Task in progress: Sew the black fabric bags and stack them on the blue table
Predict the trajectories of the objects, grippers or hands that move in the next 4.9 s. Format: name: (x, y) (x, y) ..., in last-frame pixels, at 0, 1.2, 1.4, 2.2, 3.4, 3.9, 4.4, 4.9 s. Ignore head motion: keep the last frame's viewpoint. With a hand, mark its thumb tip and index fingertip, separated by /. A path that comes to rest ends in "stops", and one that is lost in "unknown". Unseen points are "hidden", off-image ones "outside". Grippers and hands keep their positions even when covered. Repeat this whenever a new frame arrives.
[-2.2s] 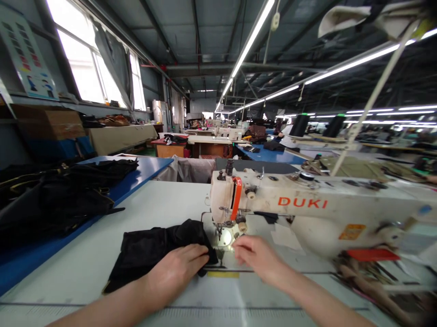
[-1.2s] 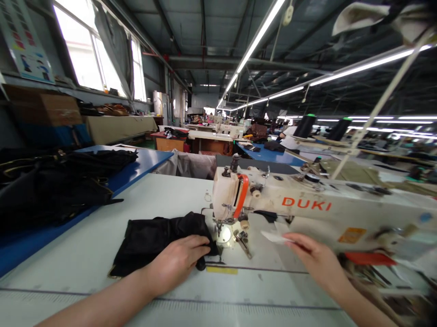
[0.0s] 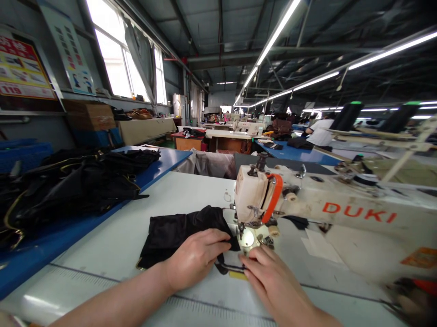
black fabric bag: (188, 234) (190, 237) (190, 237) (195, 233) (200, 225) (199, 223) (201, 225) (167, 285)
left hand: (216, 249)/(235, 249) (229, 262)/(238, 258) (228, 261)/(239, 257) (230, 254)/(241, 252) (230, 243)/(244, 242) (226, 237)/(242, 235) (227, 236)/(240, 235) outside
right hand: (248, 267)/(239, 267) (250, 268)/(240, 274) (252, 262)/(242, 266) (250, 256)/(243, 261) (254, 249)/(249, 255) (255, 248)/(247, 249) (256, 249)/(246, 249) (230, 272)/(214, 253)

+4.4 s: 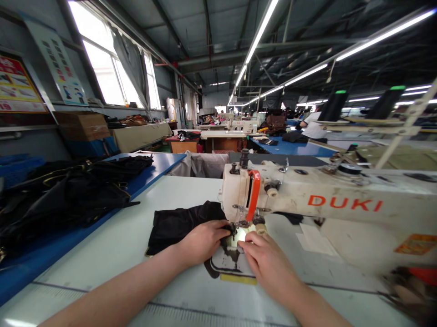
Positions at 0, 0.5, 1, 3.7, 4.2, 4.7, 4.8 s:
black fabric bag: (190, 229) (146, 296) (156, 321) hidden outside (160, 275) (165, 274)
white fabric label: hidden hidden hidden hidden outside (139, 244) (144, 244)
left hand: (217, 238)/(231, 236) outside outside outside outside (209, 250)/(211, 252) (213, 252)/(216, 252)
right hand: (246, 249)/(237, 249) (215, 277)/(198, 258) (180, 305)/(186, 310) unknown

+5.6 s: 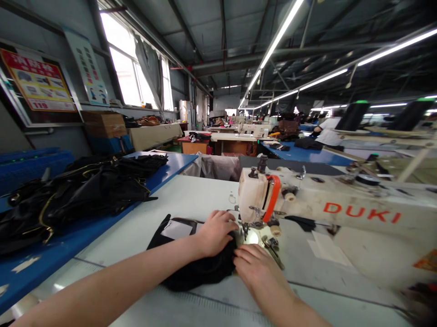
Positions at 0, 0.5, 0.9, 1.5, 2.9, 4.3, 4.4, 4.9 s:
black fabric bag: (195, 258) (202, 251) (207, 248) (208, 245) (207, 246) (205, 239) stops
white fabric label: (176, 230) (186, 224) (193, 223) (194, 221) (194, 224) (197, 220) stops
left hand: (231, 237)/(237, 233) (236, 229)/(237, 223) (239, 227)/(243, 220) (239, 228)/(244, 221) (234, 221)/(233, 220) (245, 247)/(247, 247) stops
right hand: (236, 263)/(233, 266) (243, 258)/(240, 258) (250, 257)/(246, 256) (250, 256)/(244, 257) (255, 261)/(241, 258) (252, 276)/(238, 262) stops

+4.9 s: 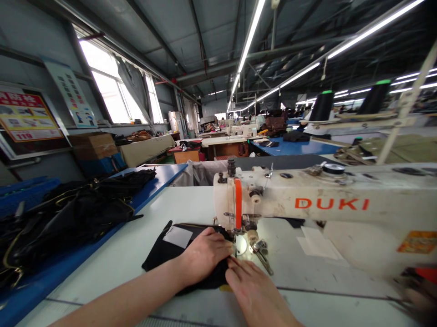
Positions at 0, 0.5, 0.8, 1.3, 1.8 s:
right hand: (238, 285)/(224, 274) (236, 290)/(222, 281) (248, 276)/(233, 279) (242, 267)/(236, 271) (241, 264)/(235, 267)

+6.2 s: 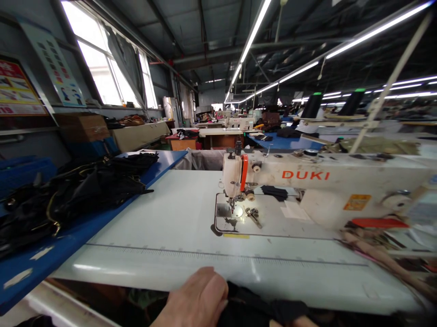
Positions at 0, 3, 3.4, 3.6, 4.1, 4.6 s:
black fabric bag: (249, 309) (148, 264) (194, 227) (195, 226) (195, 226) (202, 217)
white fabric label: hidden (142, 289) (203, 238) (205, 238) (206, 236) (211, 223)
left hand: (219, 298)/(221, 306) (193, 221)/(193, 225) (229, 219)/(230, 218) (230, 219)/(230, 218) (227, 215)/(231, 215) (232, 205)/(237, 199)

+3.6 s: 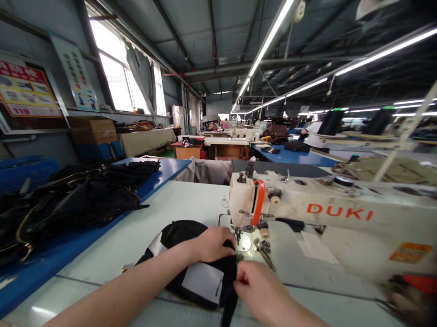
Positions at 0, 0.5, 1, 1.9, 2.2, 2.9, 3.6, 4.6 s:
black fabric bag: (191, 262) (192, 261) (201, 248) (201, 247) (201, 248) (197, 240) stops
white fabric label: (203, 281) (204, 277) (211, 257) (212, 255) (211, 255) (213, 253) (225, 256) hidden
left hand: (235, 255)/(235, 252) (232, 248)/(236, 248) (238, 233)/(244, 226) (236, 231)/(242, 226) (235, 231)/(241, 224) (203, 256)/(202, 243) (227, 260)/(231, 249) (232, 246)/(234, 252)
right hand: (240, 287)/(240, 288) (244, 280)/(233, 283) (245, 267)/(236, 265) (247, 265)/(236, 261) (248, 265)/(235, 261) (249, 268)/(236, 267) (250, 271)/(233, 261) (250, 272)/(235, 267)

